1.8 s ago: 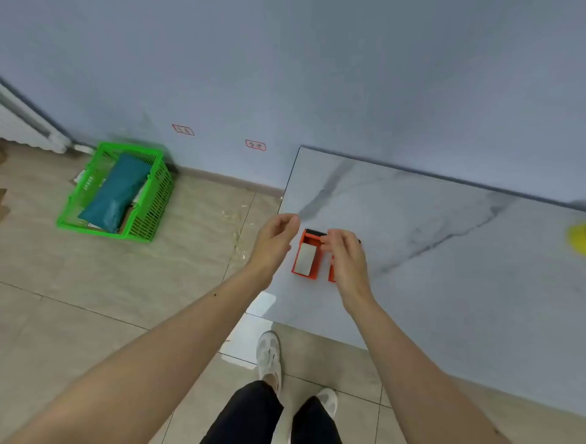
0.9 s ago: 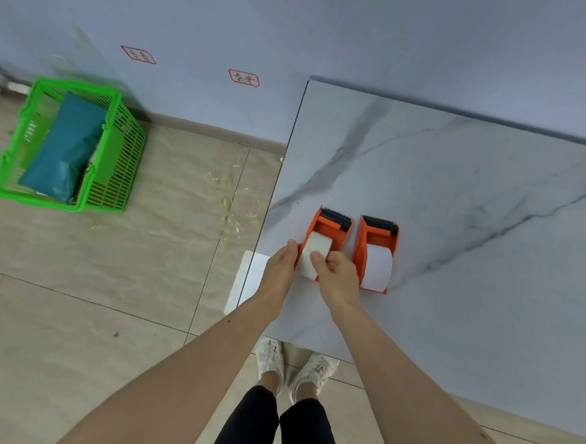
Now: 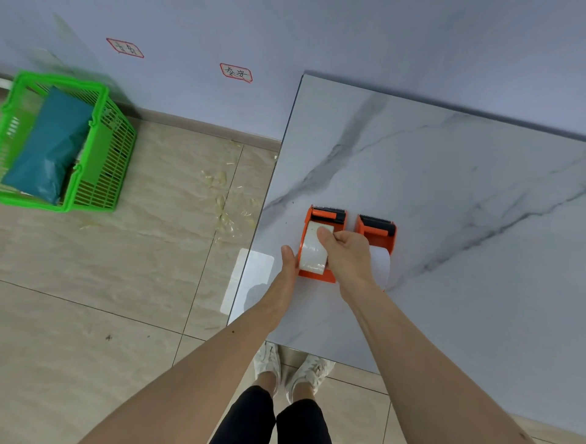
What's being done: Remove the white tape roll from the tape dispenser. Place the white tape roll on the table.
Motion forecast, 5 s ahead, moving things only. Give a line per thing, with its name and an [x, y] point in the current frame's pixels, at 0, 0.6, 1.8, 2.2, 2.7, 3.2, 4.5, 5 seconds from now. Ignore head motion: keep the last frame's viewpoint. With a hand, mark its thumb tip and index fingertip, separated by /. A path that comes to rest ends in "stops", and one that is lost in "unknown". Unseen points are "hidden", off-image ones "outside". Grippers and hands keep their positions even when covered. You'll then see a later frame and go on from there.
white tape roll: [316, 247] [319, 246] [328, 238] [348, 240] [352, 237] [370, 218] outside outside
left hand: [289, 248]/[313, 248] [298, 271]/[298, 264] [310, 216]/[315, 227] [312, 216]/[317, 225] [310, 206]/[304, 211] [371, 182]/[374, 201] outside outside
right hand: [320, 230]/[319, 251] [321, 224]/[325, 248] [341, 209]/[342, 234] [360, 209]/[363, 235] [367, 205]/[363, 232] [389, 189]/[378, 219] outside outside

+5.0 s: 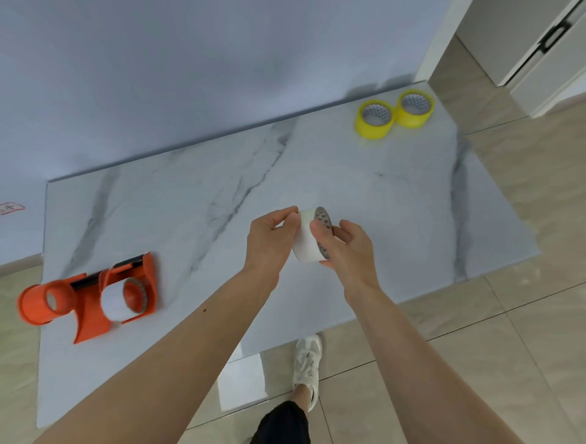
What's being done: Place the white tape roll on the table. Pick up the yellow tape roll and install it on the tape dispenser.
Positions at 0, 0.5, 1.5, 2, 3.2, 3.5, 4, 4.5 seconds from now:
white tape roll: [312, 234] [382, 183] [463, 154] [430, 144] [415, 147] stops
left hand: [294, 212]/[297, 206] [378, 163]/[382, 166] [464, 142]/[459, 146] [431, 138]/[420, 139] [406, 139]/[391, 149] [380, 125]/[363, 136] [367, 124]/[368, 119] [367, 123]/[360, 122]
right hand: [311, 221]/[339, 220] [404, 176]/[409, 171] [488, 145]/[479, 141] [456, 128]/[448, 126] [429, 119]/[423, 115] [398, 109]/[392, 105] [381, 110]/[381, 106] [382, 105]/[378, 106]

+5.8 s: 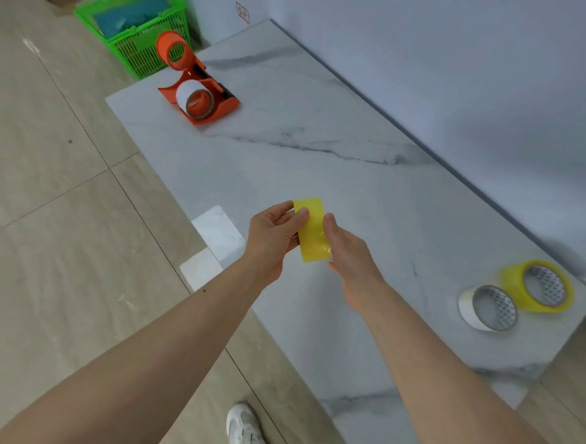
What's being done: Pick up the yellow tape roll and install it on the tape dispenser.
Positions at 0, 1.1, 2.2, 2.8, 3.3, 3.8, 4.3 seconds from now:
yellow tape roll: [312, 229] [222, 170] [204, 106] [206, 83] [191, 75] [209, 58] [217, 57]
left hand: [308, 215]/[301, 207] [211, 149]/[212, 144] [198, 83]/[208, 88] [199, 58]/[212, 69] [188, 41]/[199, 52] [216, 32]/[222, 57] outside
right hand: [325, 212]/[309, 232] [218, 151]/[220, 167] [202, 67]/[211, 103] [199, 58]/[218, 57] [200, 46]/[208, 62] [186, 24]/[217, 18] [221, 21]/[228, 33]

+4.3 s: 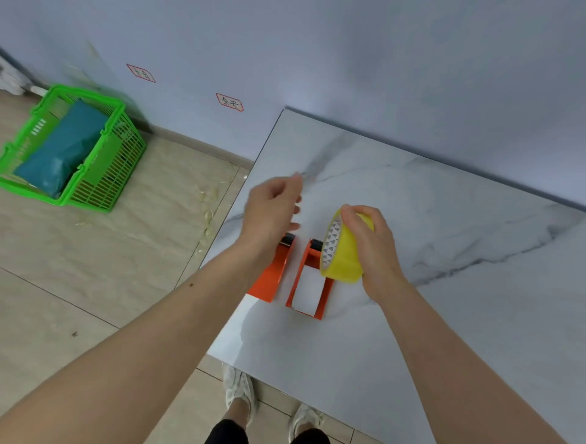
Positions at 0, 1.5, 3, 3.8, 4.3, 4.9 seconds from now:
orange tape dispenser: [273, 268] [261, 273] [262, 269] [257, 278] stops
yellow tape roll: [344, 246] [261, 259] [253, 282] stops
left hand: [297, 172]/[304, 182] [252, 217]/[275, 227] [249, 251]/[238, 292] [255, 248]/[245, 271] [257, 256]/[248, 268] [255, 255]/[254, 260]
right hand: [342, 206]/[346, 209] [265, 217]/[273, 227] [253, 268]/[259, 256] [266, 263]/[261, 267] [283, 272]/[275, 280] [288, 278]/[278, 282]

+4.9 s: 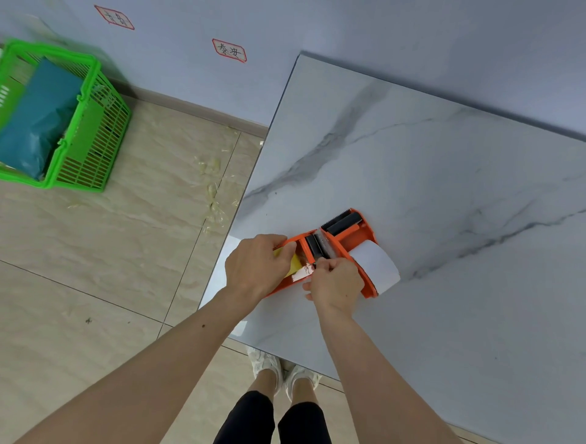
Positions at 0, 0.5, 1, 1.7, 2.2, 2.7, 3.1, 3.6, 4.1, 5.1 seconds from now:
orange tape dispenser: [295, 262] [285, 267] [275, 265] [280, 253] [283, 251] [286, 246] [287, 253] [279, 254] [280, 254] [275, 193]
yellow tape roll: [287, 263] [275, 270] [265, 270] [272, 264] [274, 259] [275, 260] [274, 266] [263, 269] [262, 267] [252, 220]
orange tape dispenser with white roll: [363, 254] [351, 248] stops
left hand: [290, 237]/[287, 241] [282, 245]/[276, 246] [268, 242]/[261, 246] [296, 276]/[264, 241] [293, 266]/[271, 238] [299, 275]/[271, 239] [294, 277]/[269, 240] [282, 282]/[265, 250] [283, 279]/[265, 246] [265, 203]/[247, 187]
right hand: [326, 259]/[316, 264] [322, 251]/[316, 254] [307, 224]/[314, 235] [315, 211]/[314, 213] [285, 222]/[306, 212] [304, 210]/[312, 187] [317, 198]/[322, 179] [326, 180]/[334, 161] [347, 158]/[356, 134] [286, 210]/[284, 206]

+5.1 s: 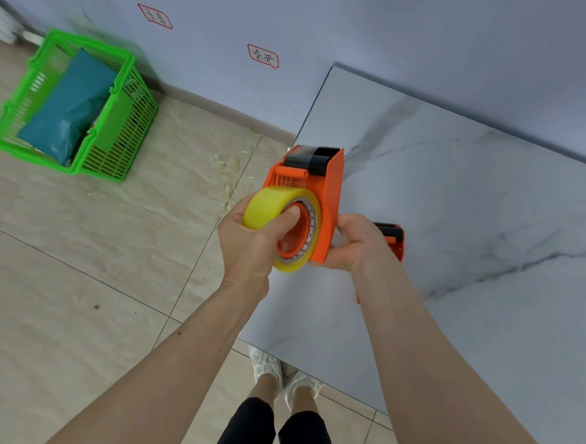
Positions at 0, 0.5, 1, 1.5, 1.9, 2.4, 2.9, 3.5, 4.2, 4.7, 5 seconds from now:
orange tape dispenser: [304, 201] [299, 197] [313, 226] [326, 227] [319, 229] [317, 234] [317, 237] [318, 239] stops
yellow tape roll: [282, 227] [282, 220] [302, 237] [318, 236] [314, 238] [311, 243] [308, 249] [311, 250] [317, 252] stops
left hand: [297, 211]/[281, 194] [294, 197]/[281, 191] [321, 209]/[301, 205] [346, 234]/[321, 215] [329, 258]/[327, 218] [325, 259]/[324, 222] [325, 267]/[320, 230] [323, 260]/[320, 238] [329, 250]/[321, 236] [323, 239]/[293, 218] [350, 228]/[322, 199]
right hand: [312, 219]/[308, 215] [334, 209]/[303, 217] [322, 242]/[306, 241] [319, 260]/[313, 253] [313, 257]/[308, 252] [313, 261]/[310, 259] [315, 264]/[310, 267] [327, 272]/[313, 273] [330, 272]/[317, 276] [334, 279]/[323, 285] [366, 279]/[344, 283]

